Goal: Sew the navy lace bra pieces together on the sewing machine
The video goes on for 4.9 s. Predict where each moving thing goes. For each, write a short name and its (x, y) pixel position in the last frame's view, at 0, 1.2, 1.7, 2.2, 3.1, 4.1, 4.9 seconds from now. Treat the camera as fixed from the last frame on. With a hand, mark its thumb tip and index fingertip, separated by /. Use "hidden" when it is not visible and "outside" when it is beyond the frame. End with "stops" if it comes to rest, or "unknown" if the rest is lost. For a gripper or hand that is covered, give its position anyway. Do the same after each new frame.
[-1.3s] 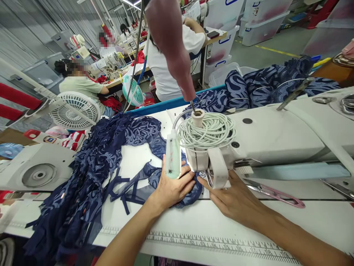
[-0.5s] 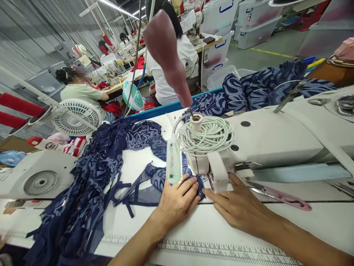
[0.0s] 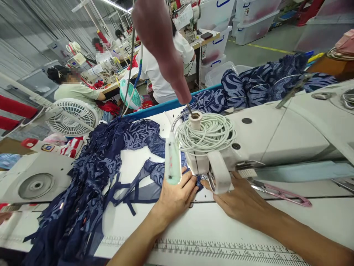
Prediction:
navy lace bra: (157, 176) (158, 190) (164, 209) (173, 236) (149, 233) (160, 244) (170, 243)
left hand: (194, 186)/(198, 181) (184, 215)/(183, 214) unknown
right hand: (218, 187)/(202, 180) (216, 191)/(204, 189) unknown

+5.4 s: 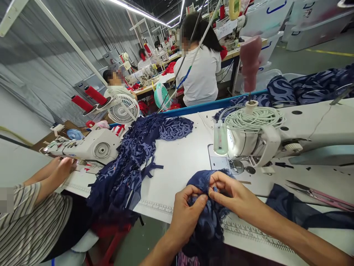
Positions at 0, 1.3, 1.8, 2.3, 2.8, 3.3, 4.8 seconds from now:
navy lace bra: (209, 211) (211, 207) (184, 209) (202, 220) (205, 214) (207, 211) (214, 211)
left hand: (208, 195)/(207, 198) (206, 191)/(203, 201) (175, 200)/(176, 200) (204, 195)/(201, 194) (197, 198)/(197, 199) (198, 194)/(204, 197) (203, 198)/(211, 196)
right hand: (206, 189)/(210, 189) (210, 197)/(220, 205) (221, 185)/(205, 176) unknown

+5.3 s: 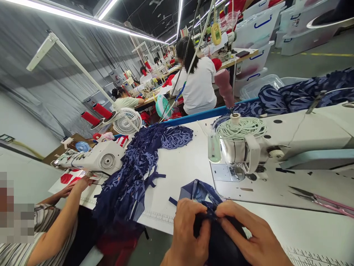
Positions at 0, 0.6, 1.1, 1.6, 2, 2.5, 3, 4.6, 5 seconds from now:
navy lace bra: (213, 225) (208, 223) (198, 235) (198, 236) (194, 235) (198, 228) (193, 235) (200, 214) (206, 215)
left hand: (200, 215)/(207, 214) (206, 224)/(201, 214) (195, 232)/(195, 233) (192, 231)/(190, 229) (198, 225)/(196, 236) (200, 229)/(193, 219) (200, 223)/(212, 250) (205, 225)/(204, 213) (203, 220)/(213, 220)
right hand: (220, 217)/(218, 220) (217, 222)/(217, 225) (204, 222)/(203, 228) (200, 217)/(211, 231) (203, 214)/(211, 228) (206, 213)/(206, 223) (207, 213)/(216, 226) (218, 226)/(220, 234) (216, 226)/(217, 230)

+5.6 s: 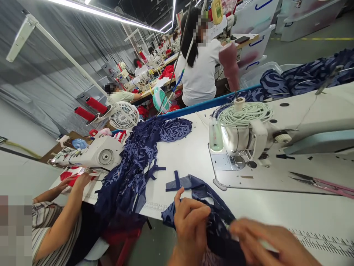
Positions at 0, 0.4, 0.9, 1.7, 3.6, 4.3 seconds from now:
navy lace bra: (213, 216) (208, 216) (211, 228) (213, 232) (211, 211) (192, 171)
left hand: (198, 209)/(209, 212) (203, 221)/(212, 222) (203, 211)/(207, 214) (207, 210)/(211, 211) (207, 234)/(204, 233) (229, 184)/(233, 189)

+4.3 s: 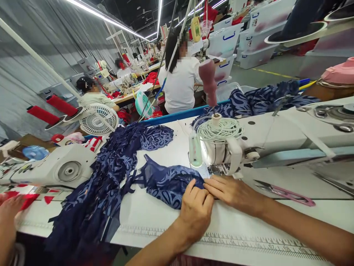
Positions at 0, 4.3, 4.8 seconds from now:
navy lace bra: (173, 184) (174, 166) (174, 165)
left hand: (207, 198)/(211, 202) (202, 184)/(212, 181) (202, 184)/(213, 180)
right hand: (215, 187)/(206, 189) (234, 183)/(217, 181) (233, 185)/(217, 181)

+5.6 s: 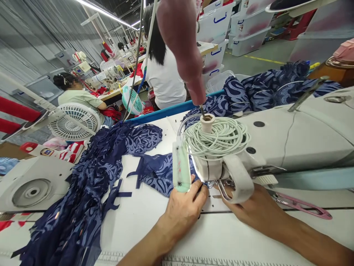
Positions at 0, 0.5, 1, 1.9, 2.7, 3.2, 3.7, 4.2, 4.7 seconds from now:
navy lace bra: (160, 173) (160, 172) (161, 171) (159, 171) (159, 170) (158, 169) (153, 183) (168, 244) (167, 245)
left hand: (196, 193)/(208, 191) (197, 190)/(206, 183) (197, 190)/(207, 183) (192, 192)/(202, 185) (192, 191)/(203, 186) (191, 189)/(203, 187) (176, 194)/(181, 198) (173, 237)/(185, 239) outside
right hand: (228, 192)/(219, 192) (230, 193)/(225, 199) unknown

